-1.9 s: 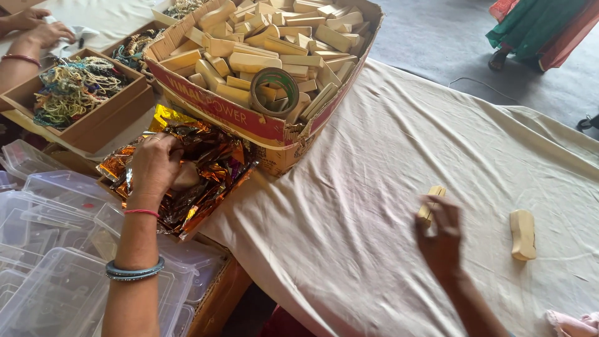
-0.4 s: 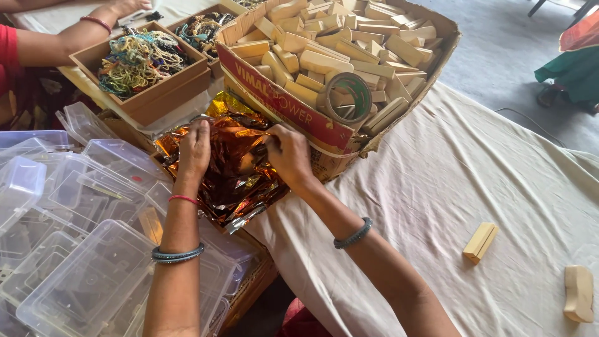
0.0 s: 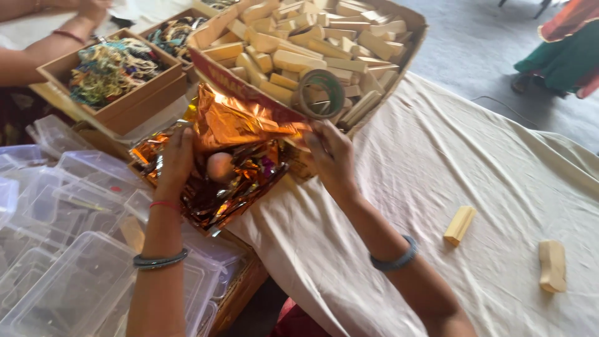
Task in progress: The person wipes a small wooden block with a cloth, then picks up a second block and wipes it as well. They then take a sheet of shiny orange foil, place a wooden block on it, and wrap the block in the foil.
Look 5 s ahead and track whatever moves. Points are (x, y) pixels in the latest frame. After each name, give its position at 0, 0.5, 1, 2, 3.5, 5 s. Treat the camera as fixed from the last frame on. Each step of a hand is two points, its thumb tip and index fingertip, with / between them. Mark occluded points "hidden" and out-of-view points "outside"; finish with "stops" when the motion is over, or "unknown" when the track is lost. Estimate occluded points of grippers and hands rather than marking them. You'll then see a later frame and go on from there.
shiny orange foil sheet: (241, 124) (385, 254) (439, 247) (426, 277) (457, 294) (443, 307)
curved wooden block: (552, 266) (552, 266) (552, 266) (552, 266) (552, 266) (483, 263)
left hand: (186, 129)/(193, 133) (262, 93)/(270, 89) (421, 246)/(426, 243) (425, 298)/(421, 289) (487, 325)/(498, 293) (452, 243)/(455, 235)
right hand: (310, 133)/(308, 135) (466, 275)/(464, 265) (493, 317)/(492, 305) outside (507, 301)/(513, 291) (488, 283)/(503, 265)

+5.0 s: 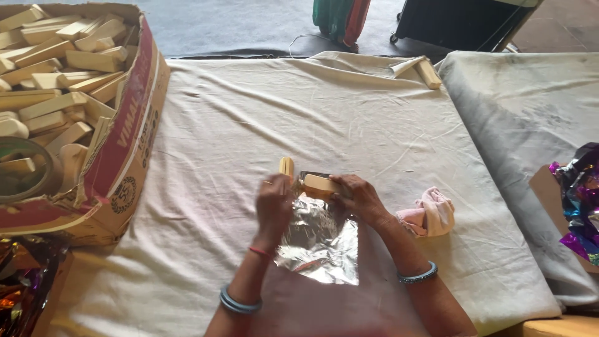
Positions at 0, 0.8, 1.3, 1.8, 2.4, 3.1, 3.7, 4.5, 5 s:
curved wooden block: (319, 185) (329, 192) (329, 193) (332, 192) (328, 195) (324, 192) (327, 190) (323, 196) (324, 194)
slotted wooden block: (286, 168) (250, 178) stops
left hand: (290, 188)/(290, 180) (324, 202)/(329, 174) (316, 204)/(320, 180) (330, 199)/(324, 163) (319, 203)/(317, 184) (297, 188)/(296, 170) (316, 204)/(314, 173) (313, 211)/(310, 184) (310, 208)/(308, 180)
right hand: (333, 197)/(333, 176) (334, 192)/(332, 181) (340, 184)/(345, 167) (343, 183)/(343, 181) (343, 192)/(339, 184) (341, 193)/(341, 184) (336, 203)/(335, 180) (334, 195)/(338, 173) (345, 191)/(340, 185)

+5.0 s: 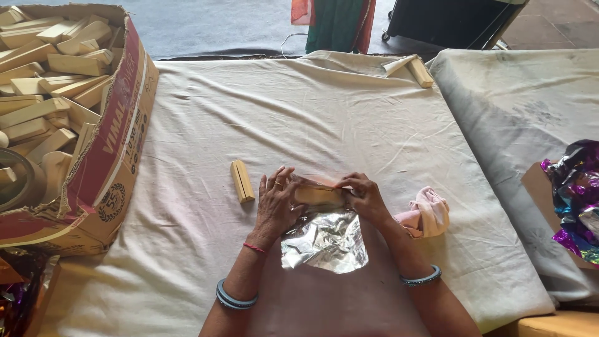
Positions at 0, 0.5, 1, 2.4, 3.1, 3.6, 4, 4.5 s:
shiny orange foil sheet: (323, 234) (314, 233) (317, 228) (322, 208) (331, 208) (330, 215) (320, 205) (316, 207)
left hand: (305, 210)/(302, 182) (311, 215)/(309, 174) (299, 207)/(301, 199) (297, 182)/(291, 181) (307, 194)/(308, 182) (329, 218)/(328, 197) (309, 211)/(303, 206) (274, 181)/(273, 184)
right hand: (339, 192)/(334, 186) (344, 206)/(337, 198) (343, 205)/(340, 199) (339, 196)/(339, 181) (369, 187)/(367, 173) (329, 193)/(324, 178) (334, 195)/(327, 180) (332, 198)/(326, 183)

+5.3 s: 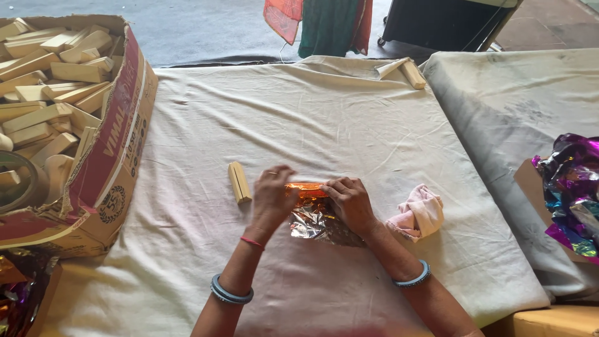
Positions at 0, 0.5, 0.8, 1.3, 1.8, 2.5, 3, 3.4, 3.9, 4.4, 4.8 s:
shiny orange foil sheet: (316, 212) (324, 213) (321, 211) (324, 197) (325, 213) (325, 202) (328, 209) (326, 211) (319, 201) (321, 203) (327, 202)
left hand: (294, 188)/(293, 174) (309, 197)/(311, 194) (307, 201)/(309, 188) (304, 192)/(307, 175) (317, 196)/(316, 168) (311, 196)/(307, 172) (322, 212)/(316, 203) (316, 216)/(309, 213) (299, 199)/(297, 189) (312, 193)/(309, 178) (312, 192)/(312, 185)
right hand: (328, 199)/(322, 187) (327, 207)/(326, 191) (330, 206)/(329, 187) (331, 190)/(332, 173) (340, 190)/(334, 175) (334, 192)/(335, 182) (331, 196)/(334, 181) (333, 193)/(335, 181) (333, 194)/(333, 178) (330, 199)/(331, 186) (343, 205)/(345, 188)

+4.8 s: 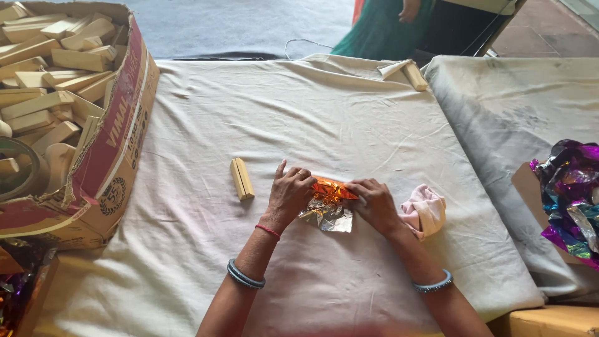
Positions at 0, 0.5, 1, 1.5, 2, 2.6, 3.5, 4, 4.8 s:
shiny orange foil sheet: (328, 200) (325, 201) (318, 198) (318, 196) (327, 199) (323, 200) (322, 207) (326, 206) (321, 215)
left hand: (313, 190)/(314, 183) (312, 194)/(313, 185) (278, 178)/(281, 166) (283, 180)/(285, 178) (315, 201)/(313, 190) (311, 203)/(309, 175) (307, 216)/(304, 199) (305, 220)/(297, 193) (306, 203)/(305, 188)
right hand: (345, 204)/(347, 187) (336, 201)/(337, 184) (335, 196)/(340, 184) (341, 199)/(342, 184) (335, 207)/(338, 192) (331, 211)/(334, 192) (332, 216)/(335, 204) (346, 218)/(344, 195) (338, 198)/(334, 186)

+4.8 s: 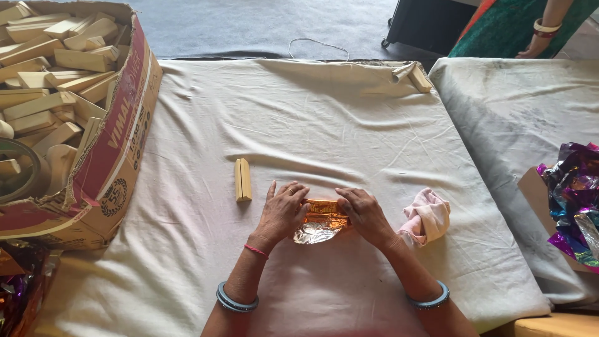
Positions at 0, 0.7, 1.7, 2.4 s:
shiny orange foil sheet: (322, 218) (323, 212) (328, 188) (361, 131)
left hand: (308, 206)/(307, 190) (306, 210)/(304, 199) (306, 210)/(304, 182) (313, 221)/(311, 219)
right hand: (340, 202)/(337, 189) (338, 213)/(335, 197) (344, 206)/(345, 181) (368, 147)/(376, 139)

